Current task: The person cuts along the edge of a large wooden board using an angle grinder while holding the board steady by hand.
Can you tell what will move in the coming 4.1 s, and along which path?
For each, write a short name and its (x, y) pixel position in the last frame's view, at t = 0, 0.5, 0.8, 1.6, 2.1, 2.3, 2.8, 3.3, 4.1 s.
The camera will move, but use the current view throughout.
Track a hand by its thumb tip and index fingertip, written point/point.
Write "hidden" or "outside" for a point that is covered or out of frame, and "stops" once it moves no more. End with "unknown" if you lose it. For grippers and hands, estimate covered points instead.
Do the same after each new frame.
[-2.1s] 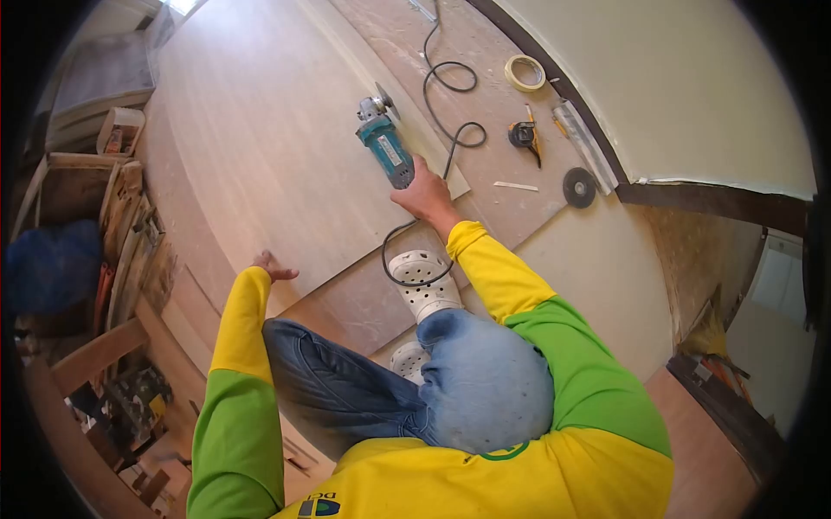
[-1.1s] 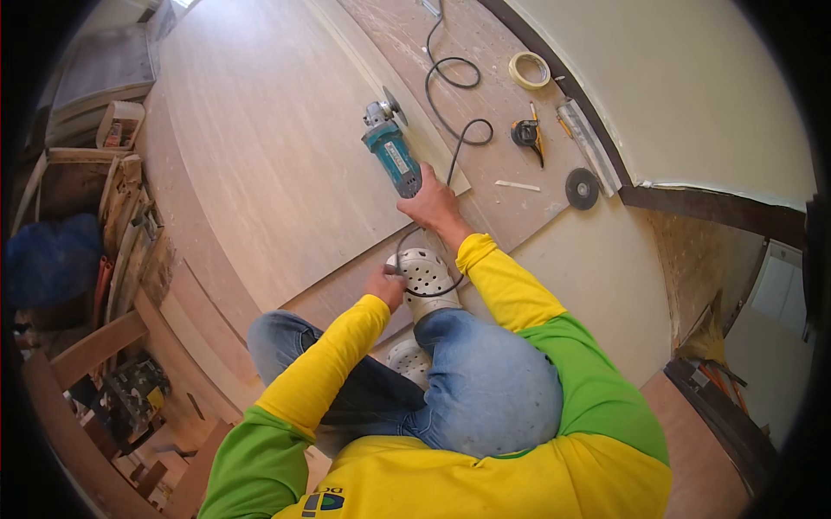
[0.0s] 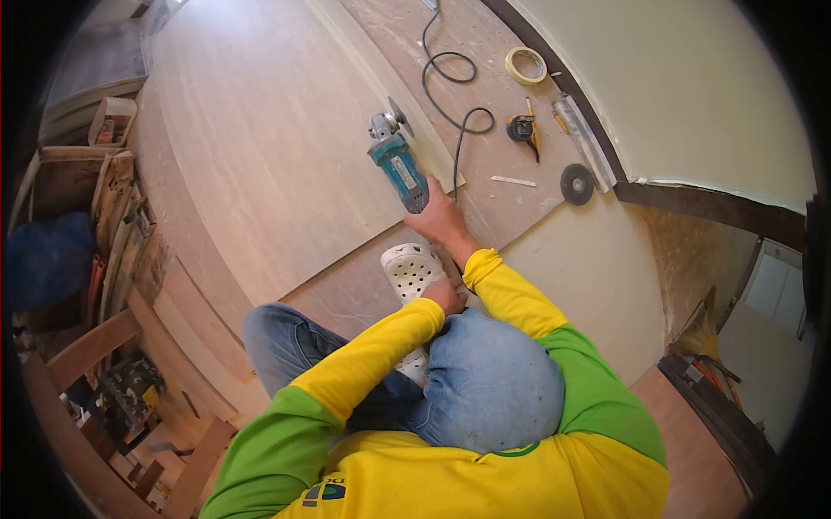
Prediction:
teal angle grinder: (397, 161) (399, 167) (402, 171) (408, 181) (412, 188) (411, 187) (497, 145) (607, 150) (522, 148)
black power cord: (462, 128) (458, 128) (458, 128) (458, 128) (458, 128) (458, 128) (446, 139) (438, 133) (536, 159)
left hand: (467, 298)/(460, 287) (388, 325)/(388, 298) (390, 317)/(386, 294) (416, 302)/(410, 295) (419, 301)/(412, 294) (452, 311)/(448, 305) (453, 229)/(435, 219) (448, 174)/(430, 166) (369, 232)/(360, 202)
right hand: (410, 212)/(430, 174) (413, 218)/(431, 181) (416, 223)/(433, 187) (420, 234)/(438, 198) (423, 240)/(441, 202) (422, 239)/(441, 202) (485, 218)/(514, 169) (560, 232)/(598, 182) (511, 224)/(539, 181)

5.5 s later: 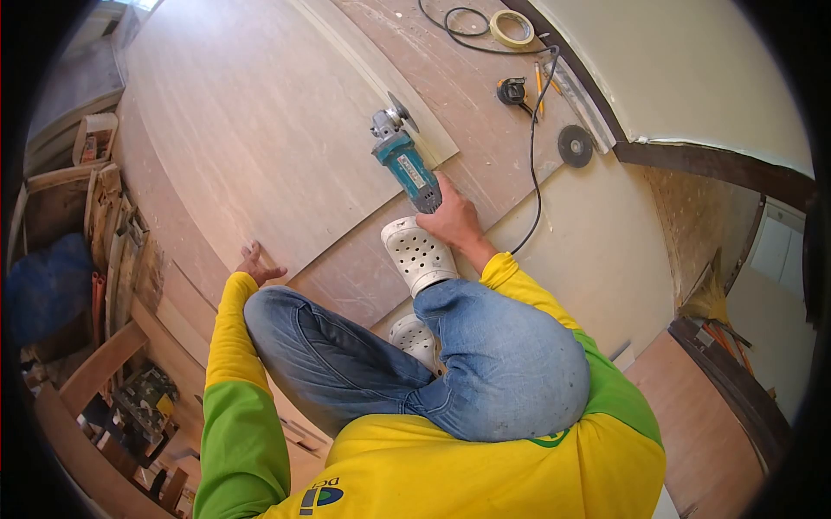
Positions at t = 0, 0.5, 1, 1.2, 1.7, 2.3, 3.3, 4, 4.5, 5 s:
teal angle grinder: (404, 158) (406, 162) (409, 166) (410, 168) (414, 173) (418, 178) (423, 187) (426, 192) stops
right hand: (423, 212)/(438, 171) (422, 216)/(440, 174) (426, 221)/(442, 180) (427, 222)/(444, 181) (428, 226)/(447, 185) (432, 233)/(451, 190) (439, 243)/(456, 200) (442, 245)/(458, 205) stops

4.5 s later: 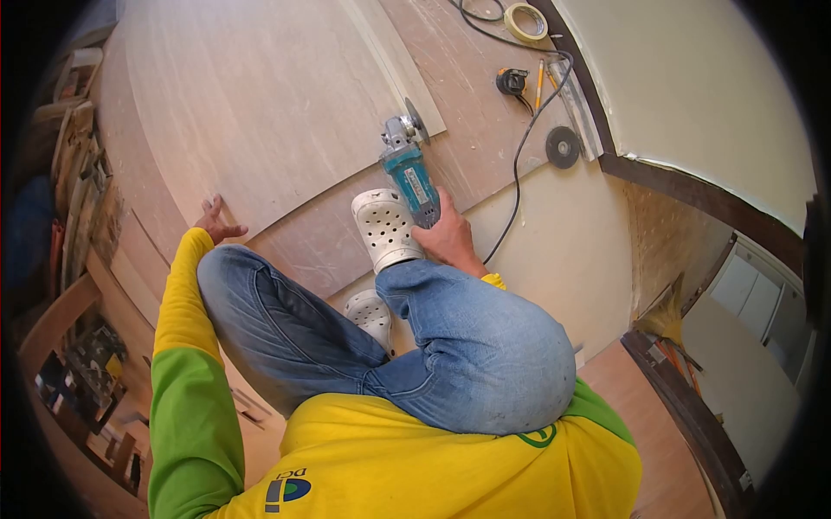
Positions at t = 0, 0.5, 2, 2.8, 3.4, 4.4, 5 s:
teal angle grinder: (409, 169) (410, 172) (412, 176) (462, 191) (515, 42) hidden hidden
right hand: (417, 226)/(440, 186) (418, 228)/(440, 189) (419, 232)/(444, 191) (461, 247)/(489, 208) (514, 124)/(549, 77) unknown

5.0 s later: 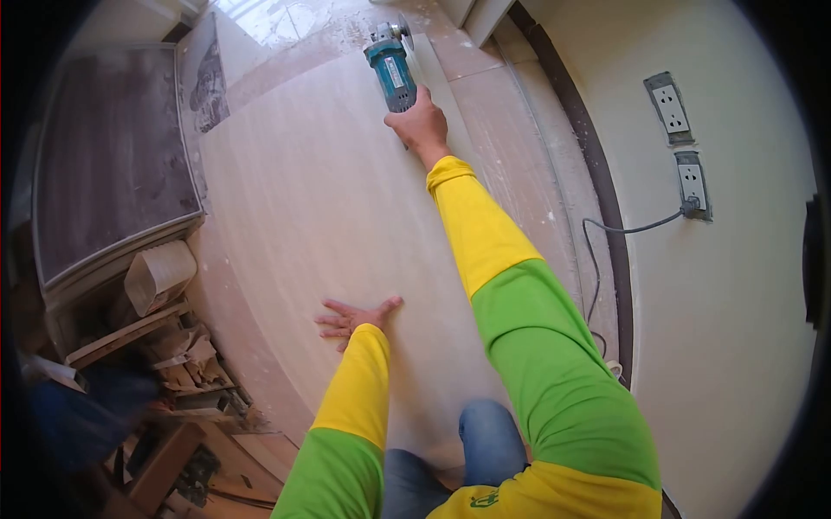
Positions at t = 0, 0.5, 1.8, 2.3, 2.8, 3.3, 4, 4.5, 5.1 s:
teal angle grinder: (392, 67) (389, 66) (388, 61) (388, 60) (391, 70) (391, 67) (393, 75) (397, 88) (395, 81)
right hand: (393, 115)/(416, 91) (389, 113)/(415, 89) (386, 110)/(416, 86) (386, 106)/(415, 84) (389, 119)/(420, 92) (387, 114)/(418, 89) (390, 123)/(422, 97) (394, 138)/(426, 110) (392, 129)/(423, 104)

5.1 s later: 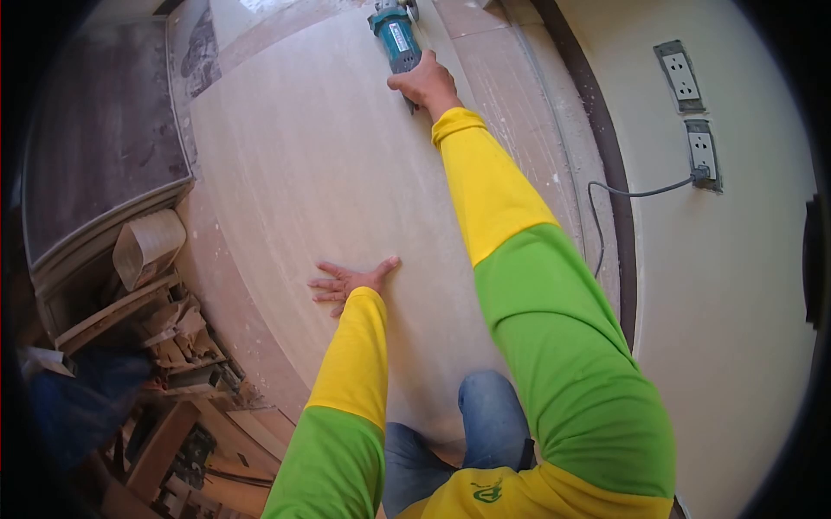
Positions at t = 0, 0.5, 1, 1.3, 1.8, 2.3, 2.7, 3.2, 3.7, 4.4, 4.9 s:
teal angle grinder: (396, 32) (398, 37) (402, 50) (402, 44) (405, 55) (401, 42) (408, 62) (407, 55) (406, 53) (411, 70) (405, 52)
right hand: (392, 80)/(425, 57) (396, 86)/(429, 61) (402, 101)/(435, 75) (401, 95)/(433, 70) (404, 107)/(435, 81) (400, 93)/(431, 68) (406, 114)/(439, 87) (405, 108)/(436, 82) (404, 105)/(433, 81) (409, 124)/(441, 97) (403, 103)/(432, 79)

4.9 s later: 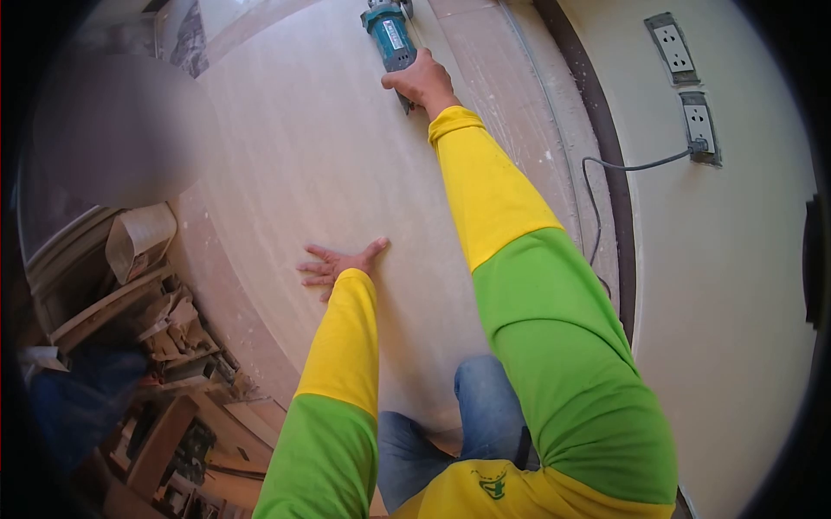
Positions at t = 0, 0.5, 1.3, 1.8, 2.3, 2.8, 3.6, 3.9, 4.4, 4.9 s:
teal angle grinder: (388, 31) (399, 55) (395, 46) (398, 54) (396, 45) (406, 70) (402, 58) (408, 81) (401, 59) (411, 86)
right hand: (387, 80)/(417, 57) (397, 109)/(430, 83) (394, 100)/(424, 73) (398, 109)/(431, 81) (393, 98)/(422, 72) (404, 127)/(435, 98) (397, 112)/(429, 84) (407, 140)/(439, 109) (397, 111)/(428, 86) (409, 143)/(440, 113)

